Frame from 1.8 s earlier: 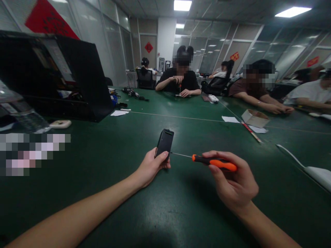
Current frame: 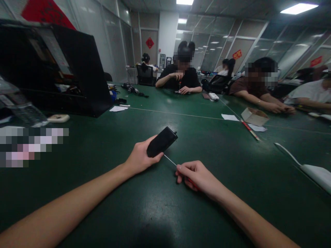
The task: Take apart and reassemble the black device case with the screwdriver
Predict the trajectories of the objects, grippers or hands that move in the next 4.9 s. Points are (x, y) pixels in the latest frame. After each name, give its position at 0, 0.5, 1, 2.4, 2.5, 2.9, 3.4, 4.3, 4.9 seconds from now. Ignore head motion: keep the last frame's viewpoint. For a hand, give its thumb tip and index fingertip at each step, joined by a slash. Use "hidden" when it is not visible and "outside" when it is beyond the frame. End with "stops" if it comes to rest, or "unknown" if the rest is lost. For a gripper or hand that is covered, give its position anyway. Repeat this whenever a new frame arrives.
left hand: (163, 154)/(163, 137) (164, 153)/(163, 138) (162, 150)/(161, 139) stops
right hand: (175, 164)/(177, 176) (178, 161)/(173, 172) (178, 162)/(172, 169) (179, 160)/(172, 156) (179, 160)/(172, 156) (178, 162)/(172, 157) (179, 160)/(174, 157) (178, 159)/(175, 162) (180, 159)/(174, 161)

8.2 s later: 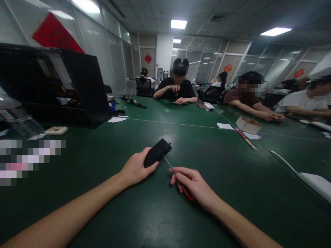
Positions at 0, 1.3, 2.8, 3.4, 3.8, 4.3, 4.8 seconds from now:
black device case with circuit board: (157, 153) (162, 161) (147, 151) stops
black device cover: (159, 154) (165, 163) (151, 150) (151, 150) (151, 150) stops
orange and black screwdriver: (178, 179) (180, 176) (178, 171) (177, 170) (177, 170) (177, 170) (180, 177)
left hand: (157, 163)/(155, 154) (168, 173)/(172, 161) (154, 155)/(157, 155) (155, 157)/(156, 156) (154, 156)/(157, 156) (155, 157)/(158, 157) (156, 159)/(159, 157)
right hand: (174, 172)/(168, 171) (167, 181)/(168, 167) (183, 178)/(174, 169) (184, 178)/(174, 168) (185, 177)/(175, 169) (185, 177)/(174, 170) (177, 177)/(170, 172)

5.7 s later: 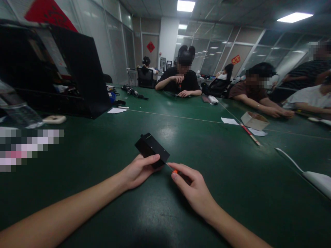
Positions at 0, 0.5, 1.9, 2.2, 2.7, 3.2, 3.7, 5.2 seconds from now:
black device case with circuit board: (151, 152) (146, 147) (147, 154) (148, 155) (149, 156) (162, 170) (165, 173) (163, 165)
black device cover: (156, 148) (150, 141) (152, 148) (154, 150) (156, 152) (166, 164) (168, 165) (155, 136)
orange and black screwdriver: (175, 172) (183, 163) (183, 165) (182, 165) (182, 166) (181, 167) (179, 164) (183, 168)
left hand: (160, 156)/(161, 150) (150, 139)/(153, 138) (149, 143)/(156, 145) (152, 146)/(158, 146) (154, 151)/(159, 147) (163, 171)/(163, 153) (162, 167)/(165, 156) (147, 135)/(152, 141)
right hand: (173, 173)/(166, 164) (185, 168)/(178, 160) (183, 170)/(175, 159) (184, 170)/(176, 160) (183, 171)/(176, 161) (183, 169)/(176, 161) (186, 170)/(175, 159) unknown

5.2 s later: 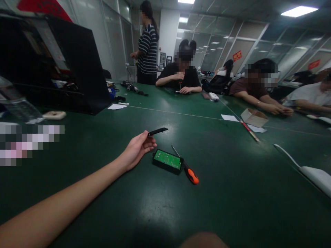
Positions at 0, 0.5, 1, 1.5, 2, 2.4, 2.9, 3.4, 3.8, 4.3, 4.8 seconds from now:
black device case with circuit board: (168, 162) (168, 162) (168, 162) (169, 159) (169, 147) (169, 171) (169, 176) (159, 157) (163, 153) (167, 148) (165, 148)
black device cover: (157, 132) (153, 130) (153, 132) (151, 134) (151, 129) (164, 141) (184, 148) (186, 147) (185, 147) (189, 146) (189, 149)
left hand: (149, 130)/(154, 137) (146, 131)/(152, 137) (149, 135)/(158, 135) (151, 139)/(156, 138) (159, 135)/(159, 133) (172, 161)/(168, 145) (172, 165)/(172, 146) (164, 147)/(167, 149) (168, 157)/(169, 146) (170, 158)/(169, 137) (168, 159)/(169, 139)

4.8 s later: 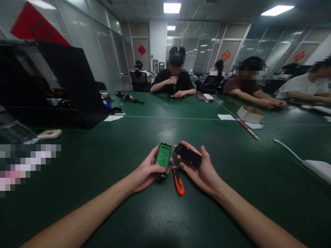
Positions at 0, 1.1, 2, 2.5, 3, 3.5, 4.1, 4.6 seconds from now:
black device case with circuit board: (163, 159) (167, 167) (164, 168) (162, 168) (162, 168) (161, 179) (161, 179) (165, 175)
black device cover: (188, 156) (179, 168) (172, 170) (172, 170) (169, 169) (164, 173) (164, 173) (168, 170)
left hand: (167, 169)/(167, 147) (168, 172)/(168, 148) (169, 173)/(167, 149) (172, 178)/(167, 148) (171, 171)/(168, 149) (167, 163)/(171, 159) (167, 162)/(172, 158) (171, 171)/(175, 157)
right hand: (199, 144)/(183, 142) (167, 194)/(180, 146) (160, 192)/(175, 151) (161, 188)/(170, 151) (159, 194)/(169, 151) (172, 167)/(169, 152) (172, 166)/(166, 154) (176, 159)/(171, 152)

